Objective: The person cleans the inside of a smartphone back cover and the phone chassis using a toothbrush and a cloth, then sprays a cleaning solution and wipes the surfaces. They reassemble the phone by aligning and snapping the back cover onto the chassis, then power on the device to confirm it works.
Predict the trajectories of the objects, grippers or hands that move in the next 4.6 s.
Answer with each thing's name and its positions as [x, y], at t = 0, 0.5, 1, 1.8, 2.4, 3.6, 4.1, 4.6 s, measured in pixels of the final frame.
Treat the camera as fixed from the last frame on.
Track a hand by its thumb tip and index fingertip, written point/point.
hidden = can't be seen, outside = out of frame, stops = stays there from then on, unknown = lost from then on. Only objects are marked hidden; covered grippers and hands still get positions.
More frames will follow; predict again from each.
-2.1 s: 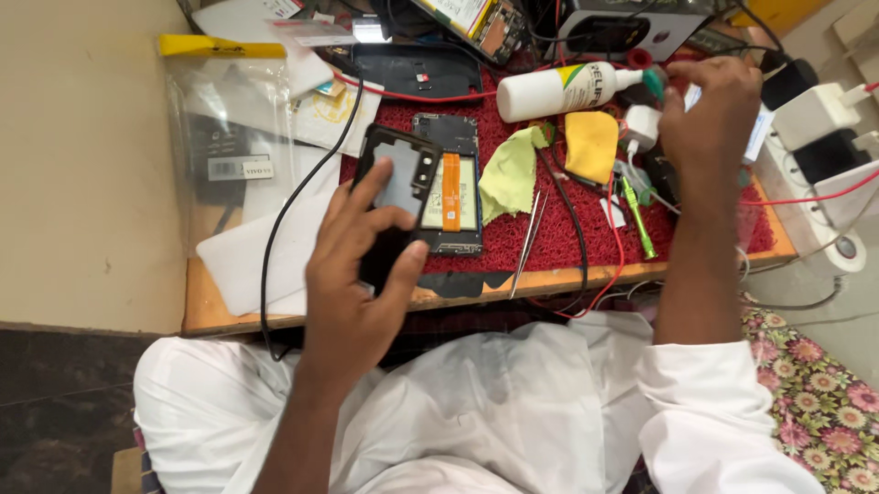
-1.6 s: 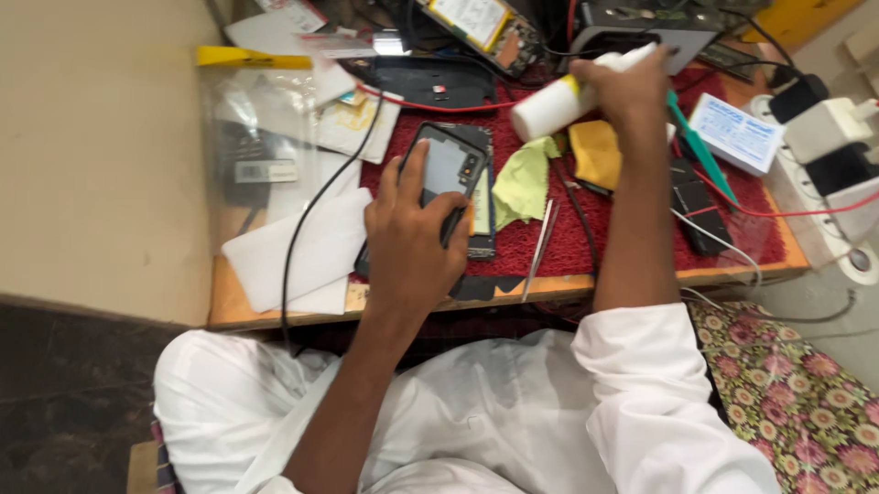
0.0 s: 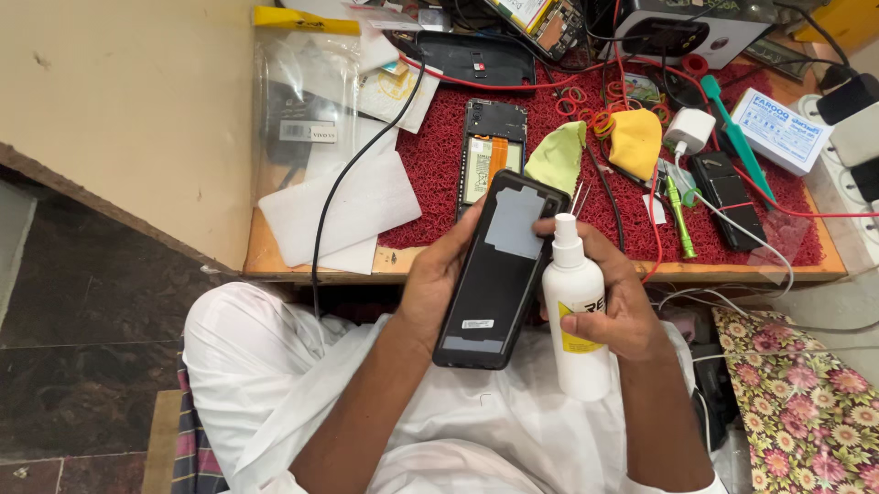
black phone back cover: [500, 270] [493, 278] [489, 299] [436, 242] [437, 262] [418, 254] [434, 254] [442, 251]
white spray bottle: [577, 313] [590, 288] [581, 284] [588, 359] [564, 300] [599, 46] [652, 100] [652, 100]
light green cloth: [558, 156] [558, 156] [558, 156] [558, 156] [558, 156] [558, 156] [568, 142] [424, 286]
left hand: [468, 214]/[516, 205] [442, 204]/[536, 212] [456, 212]/[534, 232] [367, 184]/[409, 139] [373, 209]/[407, 153] [360, 205]/[390, 154] [373, 198]/[409, 154] [384, 203]/[425, 167]
right hand: [565, 325]/[544, 230] [559, 307]/[597, 199] [561, 307]/[547, 229] [558, 371]/[573, 305] [533, 316]/[545, 245] [573, 29]/outside [577, 139]/[582, 127] [449, 306]/[418, 284]

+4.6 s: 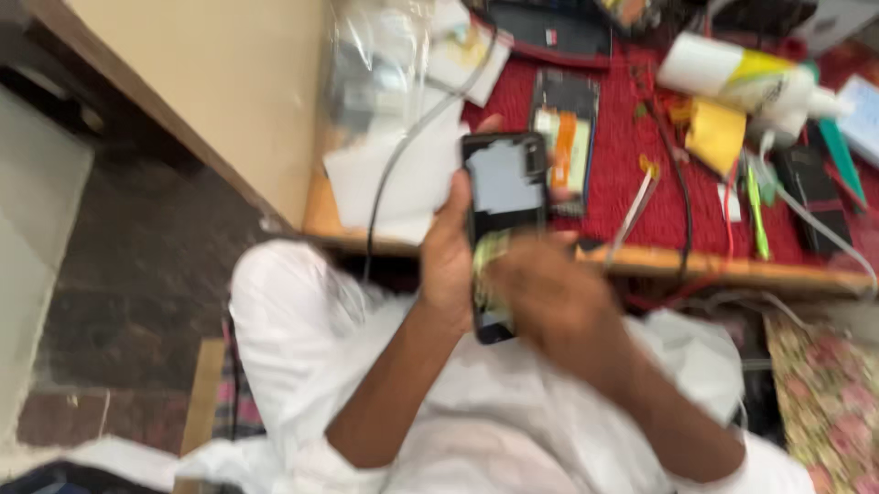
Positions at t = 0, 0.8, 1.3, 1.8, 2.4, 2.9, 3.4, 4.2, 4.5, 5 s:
black phone back cover: [505, 226] [548, 272] [546, 245] [536, 234] [542, 288] [513, 246] [477, 208] [488, 207] [495, 214] [512, 225]
light green cloth: [490, 261] [567, 187] [520, 264] [513, 257] [543, 219] [539, 241] [527, 303] [590, 270] [497, 279] [510, 279]
left hand: [452, 172]/[496, 137] [492, 209]/[562, 187] [485, 201]/[552, 165] [478, 218]/[528, 164] [491, 229]/[536, 179] [454, 211]/[496, 157] [399, 190]/[445, 117] [412, 175]/[453, 119] [422, 164]/[489, 125] [448, 182]/[490, 135]
right hand: [509, 283]/[482, 257] [570, 184]/[580, 181] [525, 277]/[526, 264] [526, 241]/[530, 234] [549, 227]/[557, 225] [553, 262]/[553, 248] [523, 300]/[508, 271] [611, 275]/[608, 253] [516, 319]/[494, 293] [517, 312]/[494, 282]

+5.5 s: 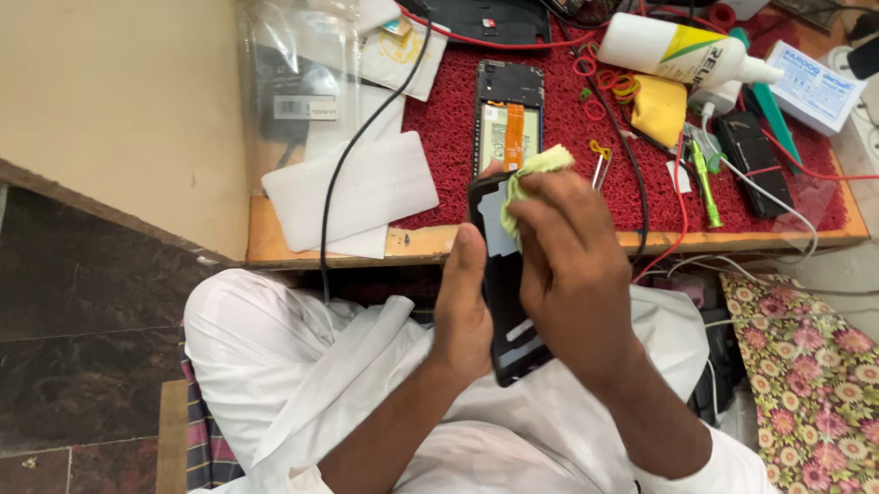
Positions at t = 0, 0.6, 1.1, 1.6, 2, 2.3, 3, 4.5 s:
black phone back cover: [507, 279] [491, 241] [466, 226] [438, 220] [465, 238] [426, 240] [490, 270] [519, 146]
light green cloth: [529, 181] [524, 252] [501, 297] [541, 317] [453, 299] [463, 332] [495, 188] [578, 104]
left hand: [458, 228]/[501, 173] [425, 210]/[467, 150] [378, 219]/[420, 145] [336, 210]/[376, 140] [371, 266]/[419, 187] [319, 248]/[346, 159] [420, 234]/[457, 164] [451, 150]/[526, 118]
right hand: [522, 228]/[517, 209] [537, 282]/[526, 265] [513, 328]/[487, 309] [577, 333]/[603, 300] [451, 330]/[456, 307] [475, 362]/[464, 343] [502, 169]/[500, 156] [447, 248]/[474, 132]

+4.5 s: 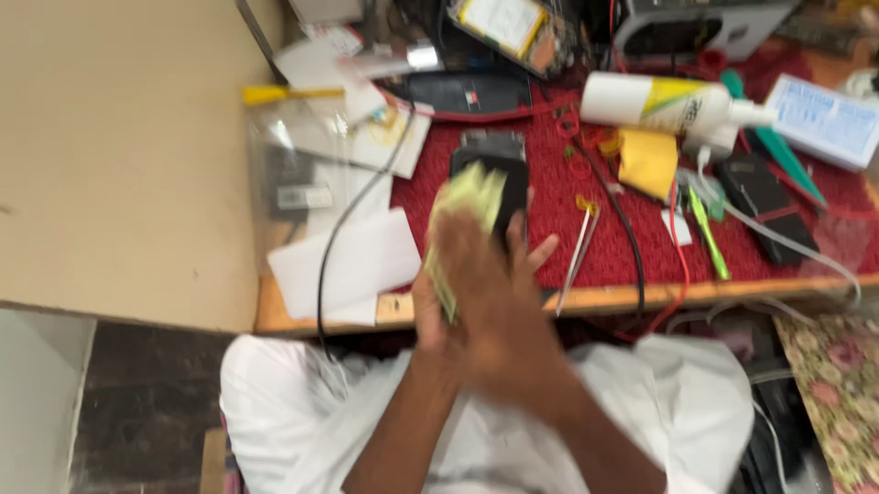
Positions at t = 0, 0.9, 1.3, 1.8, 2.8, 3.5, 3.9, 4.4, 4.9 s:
black phone back cover: [494, 213] [406, 204] [366, 184] [429, 210] [466, 216] stops
light green cloth: [464, 213] [447, 259] [506, 225] [560, 194] [558, 179] [563, 171] stops
phone chassis with orange ribbon cable: [492, 143] [492, 143] [492, 143] [532, 183] [428, 201] [459, 296] [456, 328] [450, 327] [444, 318]
teal toothbrush: [777, 148] [777, 148] [777, 148] [777, 148] [777, 148] [770, 132] [865, 90] [603, 244] [597, 294]
left hand: [429, 222]/[495, 188] [381, 203]/[394, 149] [413, 189]/[363, 111] [475, 237]/[455, 163] [396, 183]/[444, 155] [479, 249]/[513, 213] [493, 289]/[515, 238] [477, 274]/[510, 237] [465, 266]/[518, 238]
right hand: [413, 321]/[434, 212] [442, 288]/[452, 246] [473, 199]/[544, 181] [514, 177]/[574, 130] [543, 181]/[550, 153] [785, 154]/[800, 128] [822, 154]/[822, 124] [661, 268]/[636, 240] [659, 303]/[627, 283]

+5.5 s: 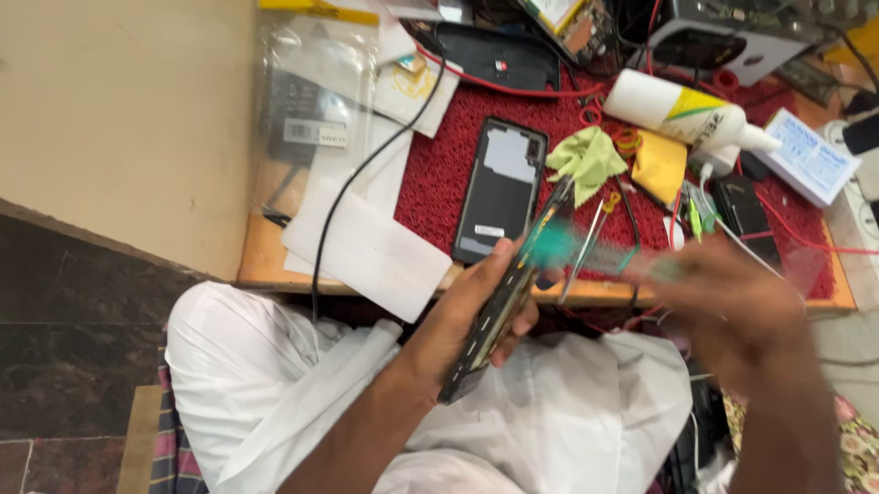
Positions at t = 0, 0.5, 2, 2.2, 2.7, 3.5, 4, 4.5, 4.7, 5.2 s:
phone chassis with orange ribbon cable: [505, 292] [502, 264] [461, 231] [447, 230] [423, 233] [424, 227] [427, 217] [400, 216] stops
teal toothbrush: [611, 261] [549, 314] [538, 353] [554, 352] [563, 350] [590, 352] [551, 340] [540, 350] [534, 347] [526, 349]
left hand: [497, 243]/[546, 246] [476, 212]/[535, 224] [396, 178]/[464, 178] [380, 181]/[451, 172] [357, 184]/[433, 185] [350, 192]/[422, 186] [354, 195]/[438, 177] [312, 211]/[378, 162] [315, 211]/[387, 159] [302, 210]/[381, 156]
right hand: [678, 292]/[648, 271] [620, 336]/[583, 309] [597, 375]/[576, 362] [590, 367]/[569, 356] [599, 371]/[576, 358] [620, 383]/[605, 366] [556, 390]/[564, 367] [530, 418]/[546, 379] [527, 415]/[542, 379] [528, 407]/[540, 385]

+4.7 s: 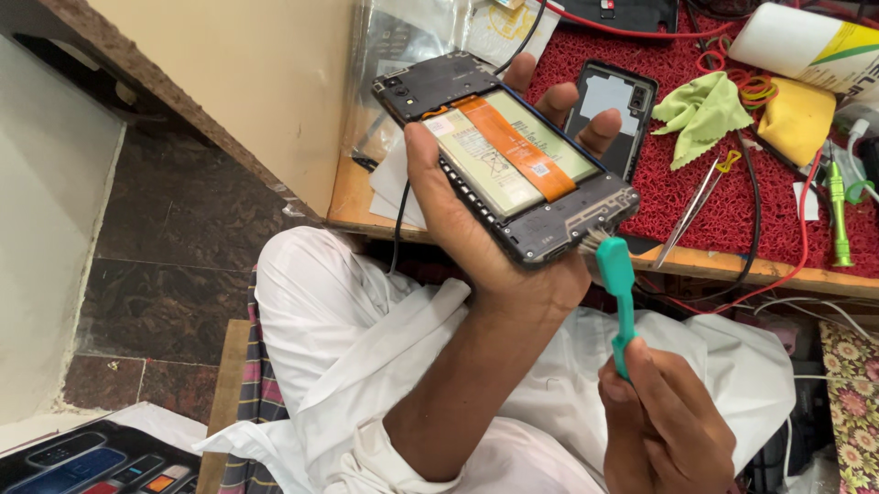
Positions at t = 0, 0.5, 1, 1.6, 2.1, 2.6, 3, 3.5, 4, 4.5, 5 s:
phone chassis with orange ribbon cable: [504, 155] [500, 155] [498, 157] [502, 159] [506, 160] [533, 163] [518, 148] [507, 135] [557, 199] [554, 259] [604, 295]
teal toothbrush: [625, 310] [611, 316] [614, 298] [589, 315] [638, 285] [608, 310] [617, 309] [613, 316] [635, 296] [679, 264] [674, 295]
left hand: [412, 144]/[490, 89] [401, 141]/[484, 85] [398, 139]/[477, 87] [398, 141]/[477, 89] [410, 134]/[494, 82] [439, 125]/[536, 64] [421, 113]/[513, 39] [407, 127]/[529, 10] [471, 171]/[623, 104] [476, 249]/[540, 254] [553, 319]/[664, 243]
right hand: [610, 382]/[634, 344] [608, 375]/[624, 354] [595, 369]/[607, 354] [589, 366]/[606, 339] [604, 367]/[613, 365] [598, 369]/[622, 357] [592, 380]/[625, 354] [602, 401]/[636, 348] [627, 375]/[656, 329] [663, 349]/[697, 299] [652, 367]/[685, 325]

